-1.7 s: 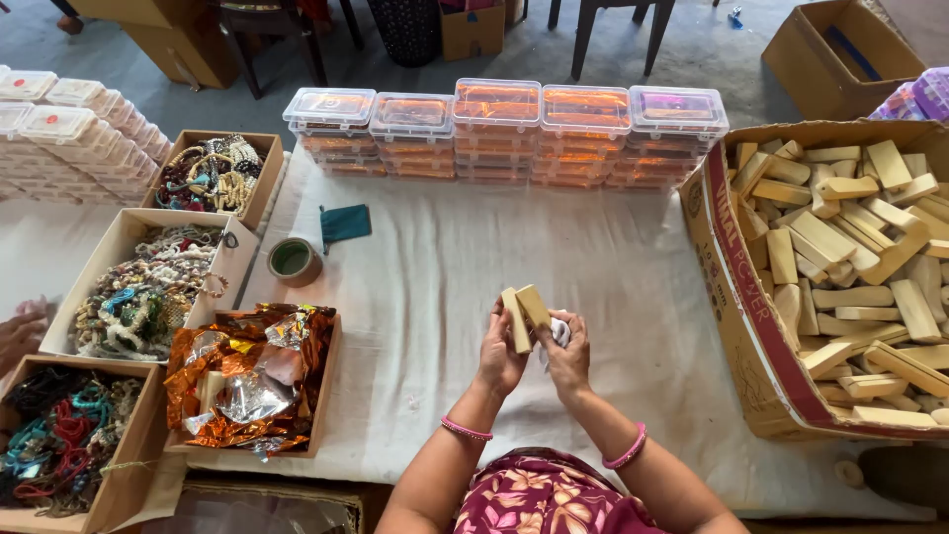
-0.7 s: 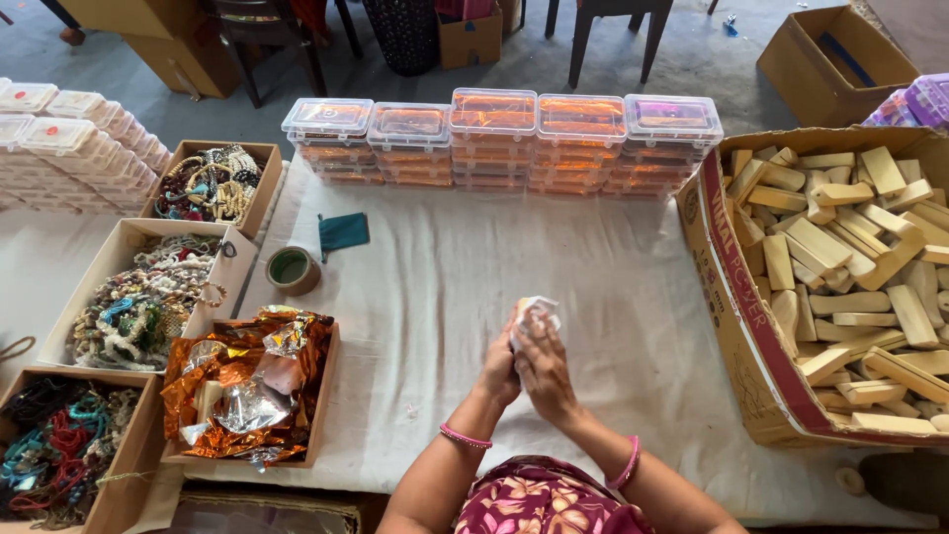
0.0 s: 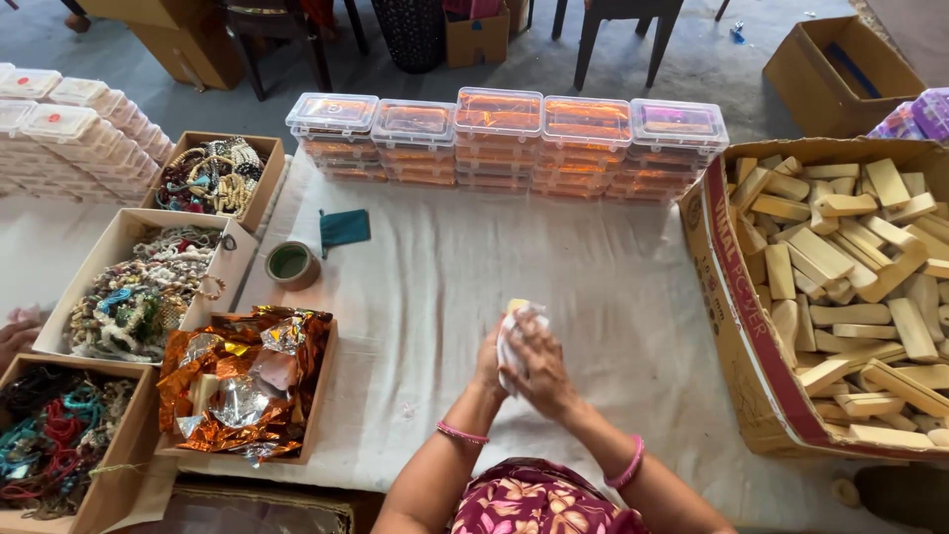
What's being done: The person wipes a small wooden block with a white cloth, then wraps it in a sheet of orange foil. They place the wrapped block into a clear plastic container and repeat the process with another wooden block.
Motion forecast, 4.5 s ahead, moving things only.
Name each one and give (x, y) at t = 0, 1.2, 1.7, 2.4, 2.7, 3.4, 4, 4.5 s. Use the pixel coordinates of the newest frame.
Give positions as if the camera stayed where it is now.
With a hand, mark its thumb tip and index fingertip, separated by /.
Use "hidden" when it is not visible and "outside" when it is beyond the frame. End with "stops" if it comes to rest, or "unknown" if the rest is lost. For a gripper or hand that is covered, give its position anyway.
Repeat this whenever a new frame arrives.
small wooden block: (517, 307) (515, 304) (546, 338) stops
small wooden block: hidden (522, 324) (538, 334) (545, 346) (544, 344) (529, 366) stops
white cloth: (517, 338) (531, 355) (640, 290) stops
left hand: (504, 313)/(533, 310) (523, 309)/(504, 283) (532, 339)/(522, 303) (525, 355)/(529, 331) (523, 353)/(527, 324) (305, 348)/(298, 340) (309, 362)/(285, 350) (306, 359)/(277, 346)
right hand: (503, 361)/(506, 327) (540, 333)/(525, 323) (539, 363)/(555, 310) (554, 363)/(555, 329) (550, 358)/(553, 331) (481, 357)/(480, 327) (288, 353)/(275, 346) (295, 331)/(280, 322)

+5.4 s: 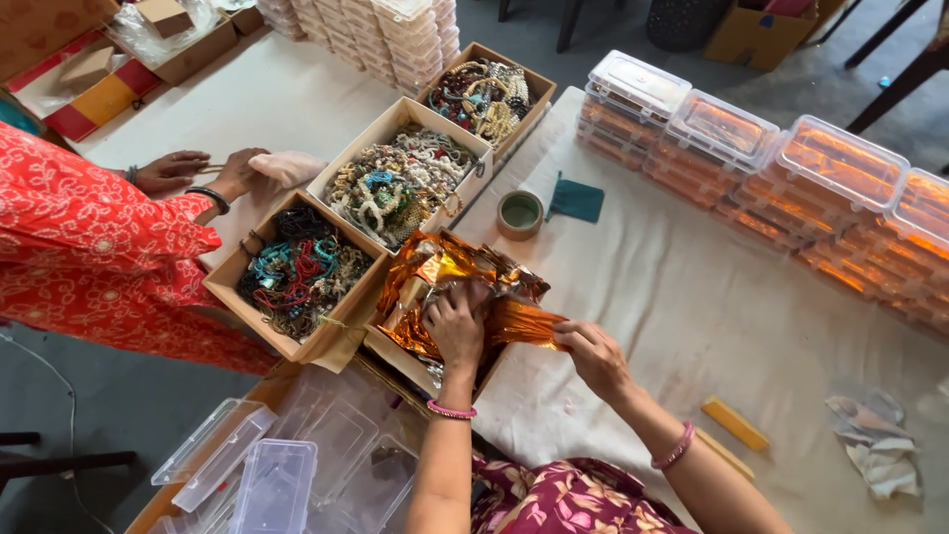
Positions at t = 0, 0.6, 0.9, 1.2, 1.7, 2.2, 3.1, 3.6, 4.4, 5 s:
small wooden block: (735, 424) (735, 424) (735, 424) (735, 424) (735, 424) (738, 433) (749, 439) (724, 445) (684, 430) (680, 434)
small wooden block: (725, 454) (725, 454) (725, 454) (724, 459) (726, 463) (754, 463) (772, 471) (733, 458) (693, 444) (686, 457)
orange foil sheet: (525, 323) (619, 367) (648, 384) (659, 378) (631, 388) (679, 401) (710, 380) (686, 415) (680, 413) (681, 407)
left hand: (481, 305)/(457, 284) (622, 377)/(625, 350) (630, 402)/(649, 390) (673, 394)/(669, 395) (645, 401)/(643, 396) (679, 415)/(683, 406) (702, 410)/(717, 422) (668, 397)/(665, 386) (642, 390)/(636, 349) (649, 453)/(671, 421)
right hand: (562, 345)/(559, 338) (666, 430)/(669, 423) (726, 450)/(740, 438) (708, 479)/(717, 451) (722, 460)/(712, 455) (731, 466)/(769, 429) (732, 473)/(772, 448) (714, 472)/(736, 448) (679, 453)/(693, 427) (672, 461)/(686, 423)

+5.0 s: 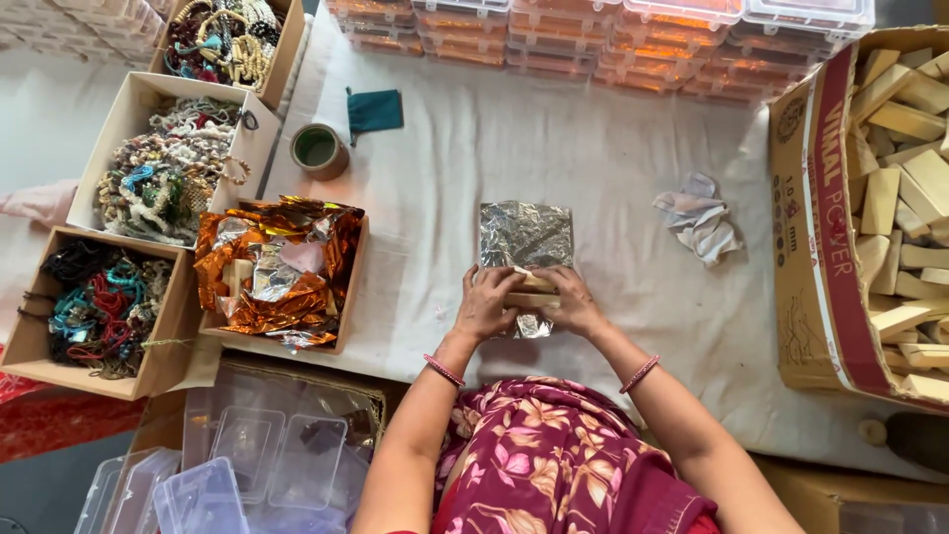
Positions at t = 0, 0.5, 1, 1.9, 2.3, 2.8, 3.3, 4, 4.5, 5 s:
small wooden block: (532, 300) (541, 295) (546, 280) (546, 286) hidden hidden hidden hidden hidden hidden
orange foil sheet: (526, 260) (524, 259) (532, 254) (533, 240) (535, 242) (532, 239) stops
left hand: (516, 311)/(521, 276) (527, 307)/(531, 281) (528, 294)/(533, 266) (527, 294)/(532, 271) (529, 283)/(536, 275) (530, 273)/(525, 267) (515, 252)/(507, 246) (524, 283)/(525, 276) (530, 290)/(526, 268) (527, 289)/(527, 268)
right hand: (537, 308)/(535, 271) (544, 313)/(544, 260) (551, 307)/(564, 244) (562, 304)/(562, 292) (565, 278)/(570, 271) (549, 294)/(536, 278) (543, 279)/(535, 266) (542, 287)/(537, 255) (542, 287)/(544, 264) (552, 282)/(544, 261)

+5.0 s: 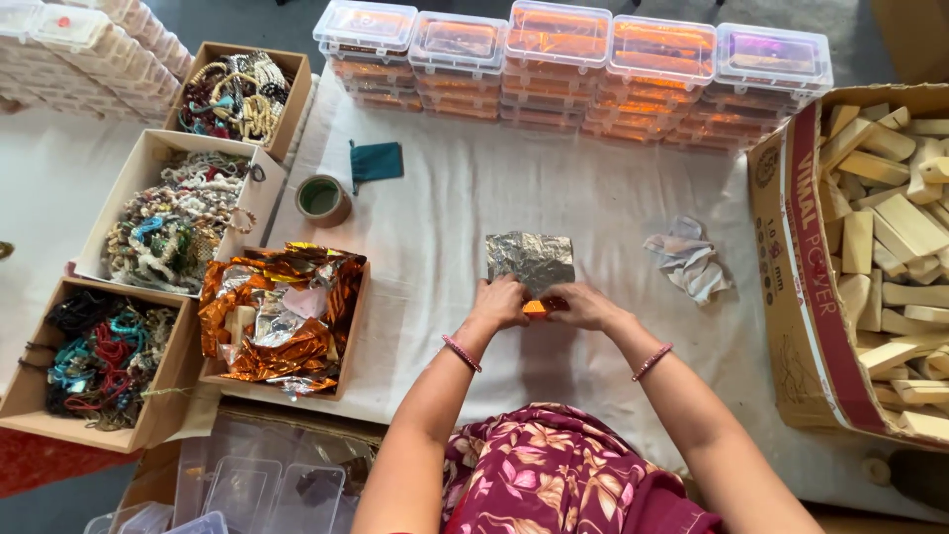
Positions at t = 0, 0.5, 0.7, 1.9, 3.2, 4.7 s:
left hand: (528, 323)/(528, 302) (527, 310)/(527, 291) (526, 303)/(526, 291) (532, 320)/(529, 304) (519, 321)/(524, 303) (529, 312)/(537, 269)

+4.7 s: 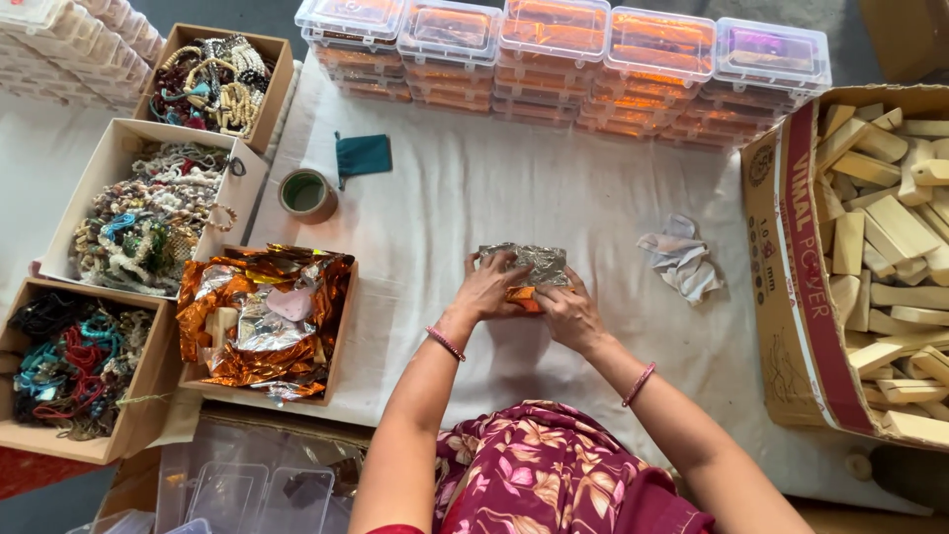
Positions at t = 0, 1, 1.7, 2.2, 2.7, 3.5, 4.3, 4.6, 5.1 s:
orange foil sheet: (525, 277) (530, 274) (528, 286) (521, 287) (532, 296) (535, 304) (528, 303) (525, 290) (521, 280)
left hand: (522, 314)/(530, 270) (523, 305)/(526, 282) (519, 292)/(522, 280) (517, 296)/(518, 291) (522, 290)/(526, 273) (520, 296)/(518, 299) (519, 296)/(517, 294) (446, 327)/(431, 333) (324, 488)/(288, 484)
right hand: (547, 307)/(536, 294) (531, 269)/(536, 256) (543, 278)/(539, 273) (541, 300)/(529, 261) (529, 306)/(532, 289) (550, 305)/(536, 293) (544, 312)/(540, 294) (543, 307)/(543, 287) (543, 301)/(541, 273)

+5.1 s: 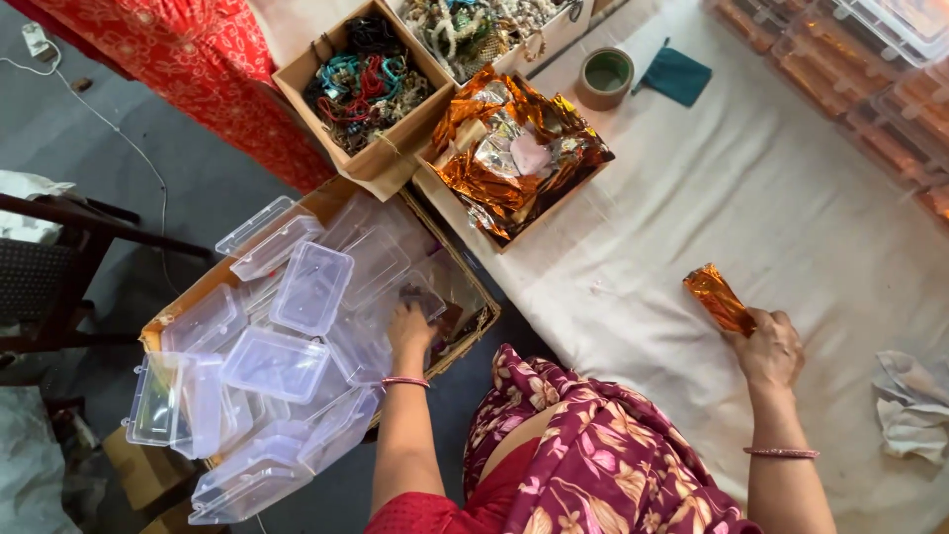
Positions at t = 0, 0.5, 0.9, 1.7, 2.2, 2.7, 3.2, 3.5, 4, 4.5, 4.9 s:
orange foil sheet: (721, 301) (725, 307) (800, 332) (782, 331) (785, 312) (783, 304) (869, 264) (890, 237) (947, 244) stops
clear plastic container: (420, 298) (421, 247) (769, 262) (800, 309) (802, 292) (808, 292) (904, 275) (898, 236) (935, 252) stops
left hand: (431, 321)/(411, 297) (408, 243)/(392, 240) (696, 340)/(735, 320) (731, 326)/(763, 303) (726, 309)/(736, 299) (737, 275)/(733, 252) (801, 278)/(826, 245) (749, 303)/(767, 277) (696, 323)/(707, 305) (705, 331)/(719, 312) (718, 349)/(725, 329)
right hand: (726, 335)/(747, 311) (733, 338)/(750, 315) (761, 356)/(797, 346) (735, 340)/(754, 313) (743, 333)/(770, 301) (760, 333)/(772, 303) (822, 297)/(838, 276) (859, 273)/(874, 256) (854, 362)/(905, 349) outside outside

